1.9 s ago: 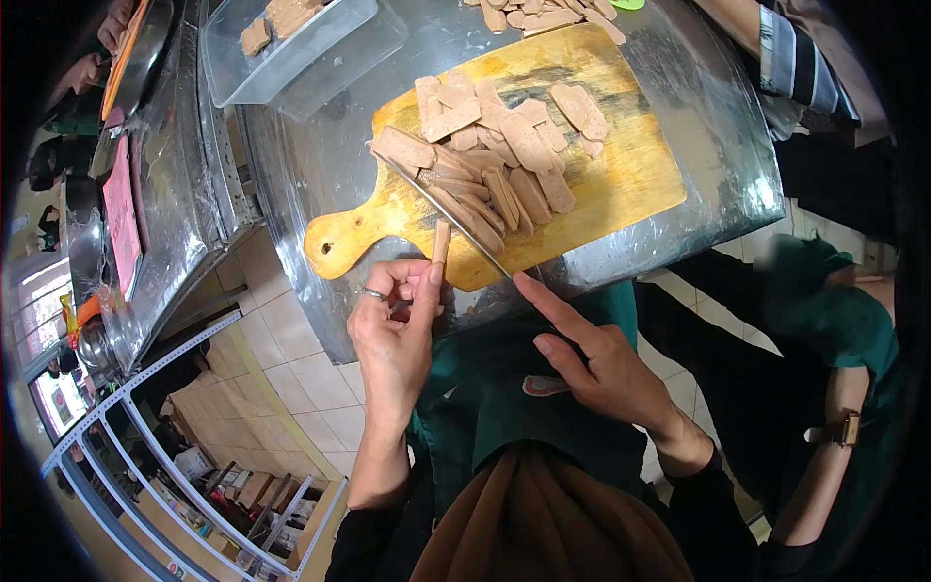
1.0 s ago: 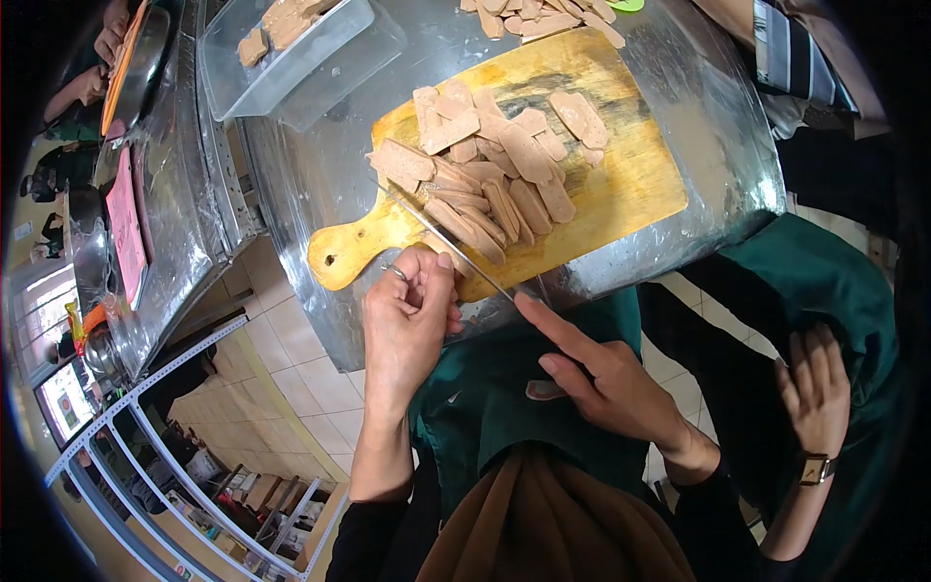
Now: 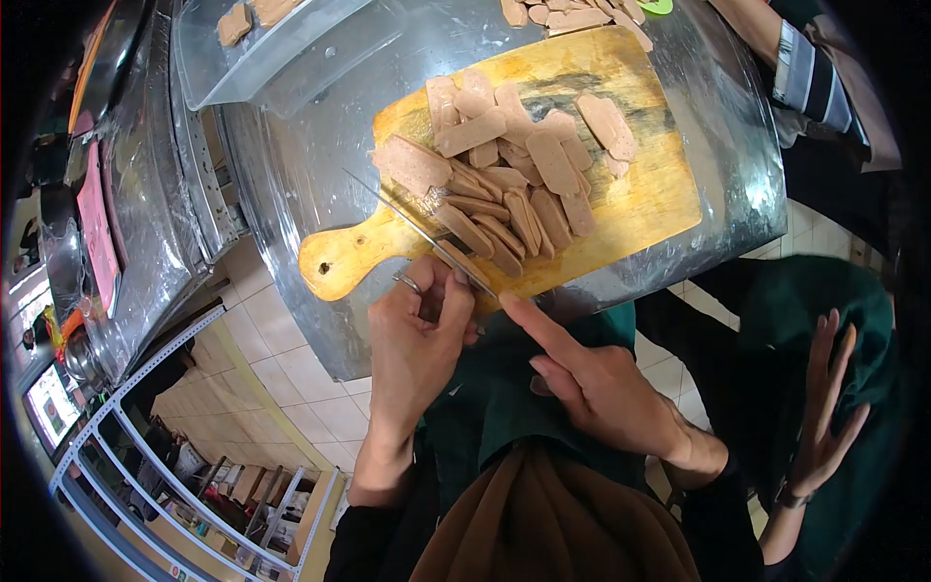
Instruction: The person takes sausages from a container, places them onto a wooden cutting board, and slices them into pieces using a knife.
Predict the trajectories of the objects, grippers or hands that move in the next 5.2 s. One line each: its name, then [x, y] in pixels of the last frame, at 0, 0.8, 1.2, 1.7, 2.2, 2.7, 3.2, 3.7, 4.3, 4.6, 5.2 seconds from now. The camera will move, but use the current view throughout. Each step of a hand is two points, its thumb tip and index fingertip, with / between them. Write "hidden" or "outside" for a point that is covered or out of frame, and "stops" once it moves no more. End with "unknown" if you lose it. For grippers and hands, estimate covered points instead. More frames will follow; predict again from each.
large dark kitchen knife: [452, 259] [437, 243] [432, 245] [428, 238] [436, 238] [433, 247] [468, 276] [471, 275] [513, 232] [609, 194] [529, 322]
short pinkish sausage piece: [460, 265] [454, 264] [454, 268] [449, 258] [462, 264] [460, 263] [454, 267] [455, 272] [458, 281] [459, 236] hidden
left hand: [460, 270]/[465, 292] [457, 270]/[459, 294] [458, 273]/[463, 294] [466, 288]/[419, 241] [483, 298]/[434, 242] [480, 291]/[428, 246] [473, 285]/[429, 247] [471, 279]/[436, 250] [459, 281]/[431, 262] [463, 243]/[431, 214] [387, 138]/[378, 93]
right hand: [540, 370]/[518, 295] [518, 345]/[498, 262] [515, 343]/[492, 260] [512, 339]/[488, 259] [516, 340]/[489, 257] [512, 324]/[488, 256] [550, 362]/[523, 298] [543, 355]/[519, 289] [580, 310]/[548, 233] [663, 294]/[640, 211] [592, 410]/[586, 341]

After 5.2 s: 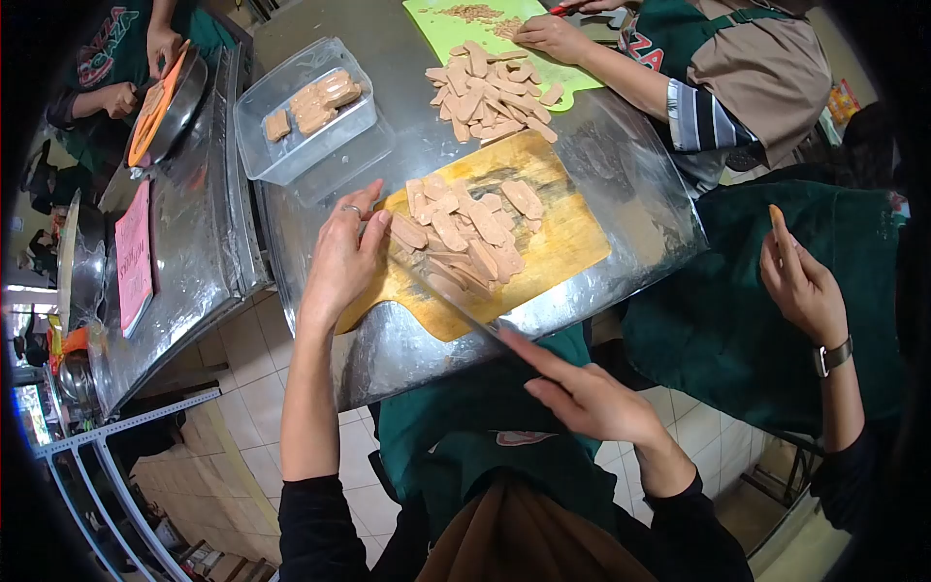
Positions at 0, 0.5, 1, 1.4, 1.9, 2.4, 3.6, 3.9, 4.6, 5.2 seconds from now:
large dark kitchen knife: [468, 316] [478, 289] [532, 277] [560, 261] [547, 228] [583, 237] [561, 238] [546, 243] [554, 241] [479, 279]
short pinkish sausage piece: [274, 127] [274, 127] [274, 127] [274, 127] [274, 127] [274, 127] hidden hidden [253, 88] [412, 279]
pile of sausage slices: [461, 233] [471, 231] [490, 219] [493, 214] [485, 229] [494, 229] [486, 225] stops
left hand: [382, 213]/[377, 186] [425, 195]/[418, 180] [459, 177]/[454, 165] [460, 165]/[456, 159] [392, 246]/[393, 219] [482, 193]/[472, 175] [293, 116]/[270, 115] [287, 112]/[272, 117] [261, 85]/[267, 90] [419, 280]/[419, 266]
right hand: [531, 388]/[511, 325] [545, 356]/[521, 303] [587, 308]/[563, 276] [611, 280]/[584, 271] [611, 273]/[585, 261] [621, 283]/[597, 265] [609, 292]/[586, 272] [596, 296]/[575, 276] [595, 314]/[575, 276] [526, 347]/[512, 288]

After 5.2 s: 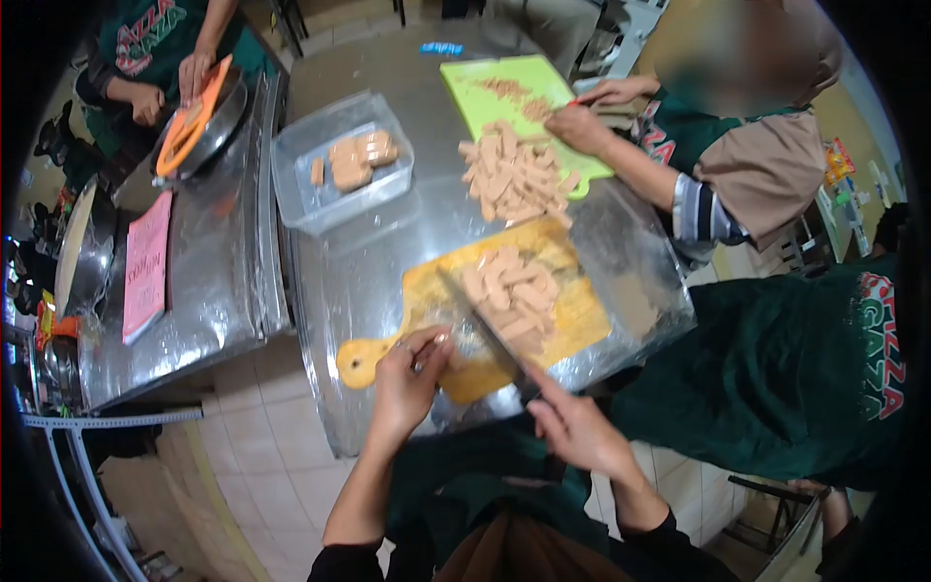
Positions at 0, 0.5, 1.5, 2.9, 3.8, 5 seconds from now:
large dark kitchen knife: [499, 351] [486, 360] [490, 382] [489, 390] [461, 360] [477, 380]
short pinkish sausage piece: [436, 345] [451, 343] [457, 357] stops
left hand: [444, 347]/[444, 333] [449, 352]/[436, 322] [456, 365]/[441, 346] [448, 368]/[436, 350] [457, 359]/[442, 347] [449, 360]/[436, 349]
right hand: [535, 411]/[527, 360] [529, 426]/[518, 372] [552, 450]/[532, 395] [551, 472]/[527, 399] [518, 429]/[493, 375] [546, 454]/[521, 400]

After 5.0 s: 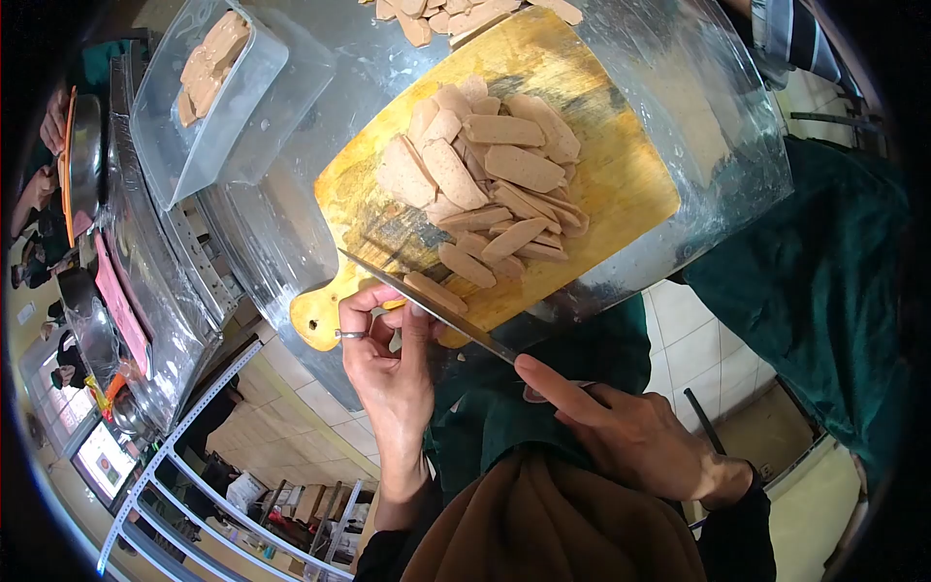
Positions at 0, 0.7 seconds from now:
right hand: [576, 425]/[532, 361] [559, 424]/[506, 353]

